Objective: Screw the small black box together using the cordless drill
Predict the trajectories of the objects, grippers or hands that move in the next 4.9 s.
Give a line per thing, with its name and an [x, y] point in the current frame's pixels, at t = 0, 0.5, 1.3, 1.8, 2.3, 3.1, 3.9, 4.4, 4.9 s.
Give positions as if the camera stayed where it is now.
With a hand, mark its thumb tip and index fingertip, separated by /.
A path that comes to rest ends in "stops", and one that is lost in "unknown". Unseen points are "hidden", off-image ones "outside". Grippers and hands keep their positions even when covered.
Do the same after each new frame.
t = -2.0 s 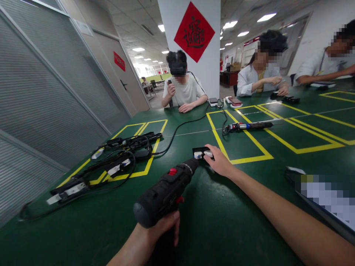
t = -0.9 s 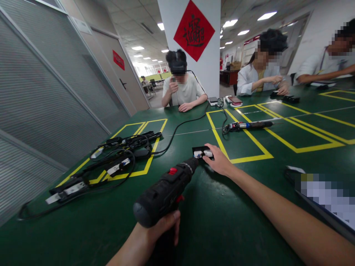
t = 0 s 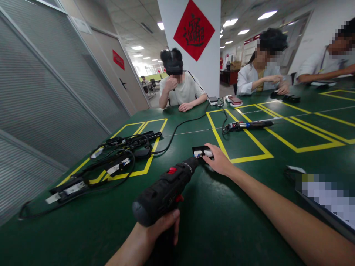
left hand: [177, 207]/[179, 228] [177, 208]/[178, 229] [177, 208]/[178, 232] [177, 208]/[178, 232] [176, 210]/[181, 211] unknown

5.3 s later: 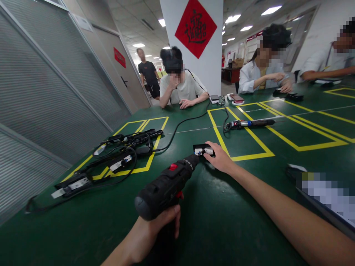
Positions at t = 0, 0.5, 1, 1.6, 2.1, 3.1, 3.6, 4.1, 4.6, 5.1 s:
left hand: [179, 204]/[184, 199] [178, 204]/[183, 198] [178, 203]/[181, 206] [177, 203]/[183, 199] [178, 202]/[183, 199] [178, 203]/[184, 200] [178, 202]/[183, 192] [178, 202]/[181, 187] [178, 202]/[181, 187] [178, 204]/[181, 191]

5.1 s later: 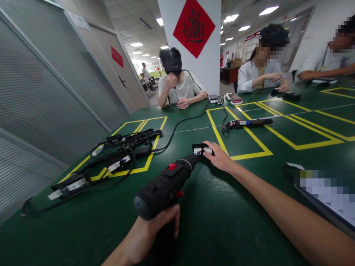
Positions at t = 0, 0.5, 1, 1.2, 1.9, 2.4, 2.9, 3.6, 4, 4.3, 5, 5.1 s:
left hand: [178, 204]/[181, 191] [178, 204]/[179, 221] [179, 204]/[182, 215] [178, 204]/[180, 222] [180, 205]/[179, 231] [179, 204]/[178, 232] [179, 205]/[181, 226] [179, 205]/[178, 230] [180, 204]/[178, 230] [180, 203]/[180, 223] [180, 203]/[183, 222] [180, 204]/[183, 223]

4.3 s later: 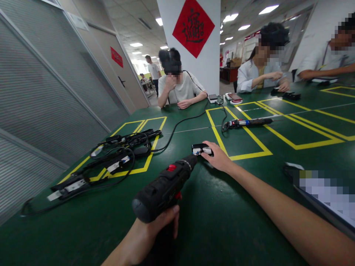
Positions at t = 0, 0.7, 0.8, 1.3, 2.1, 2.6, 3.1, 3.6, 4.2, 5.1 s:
left hand: [177, 204]/[178, 225] [177, 204]/[181, 223] [178, 205]/[181, 224] [179, 205]/[177, 231] [179, 206]/[177, 229] [179, 205]/[183, 205] [179, 205]/[183, 197] [178, 204]/[180, 190] [178, 205]/[184, 200] [178, 205]/[184, 205]

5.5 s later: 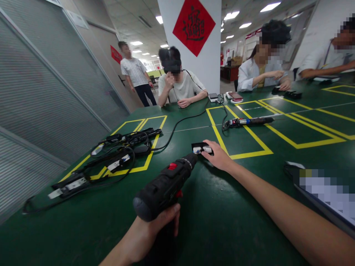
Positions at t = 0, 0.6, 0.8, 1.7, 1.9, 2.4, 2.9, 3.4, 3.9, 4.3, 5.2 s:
left hand: [179, 204]/[180, 222] [178, 202]/[184, 198] [178, 203]/[184, 208] [179, 204]/[178, 228] [178, 205]/[177, 229] [178, 204]/[176, 229] [178, 202]/[179, 221] [178, 203]/[178, 225] [178, 203]/[176, 228] [178, 203]/[184, 212] [178, 202]/[184, 199]

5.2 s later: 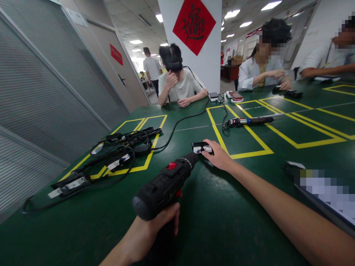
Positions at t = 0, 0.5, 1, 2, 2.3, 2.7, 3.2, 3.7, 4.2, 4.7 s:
left hand: [178, 202]/[184, 199] [178, 203]/[183, 198] [178, 204]/[185, 206] [178, 202]/[184, 203] [178, 202]/[184, 200] [178, 202]/[182, 200] [178, 202]/[178, 224] [177, 201]/[180, 188] [177, 201]/[183, 196] [177, 202]/[179, 219]

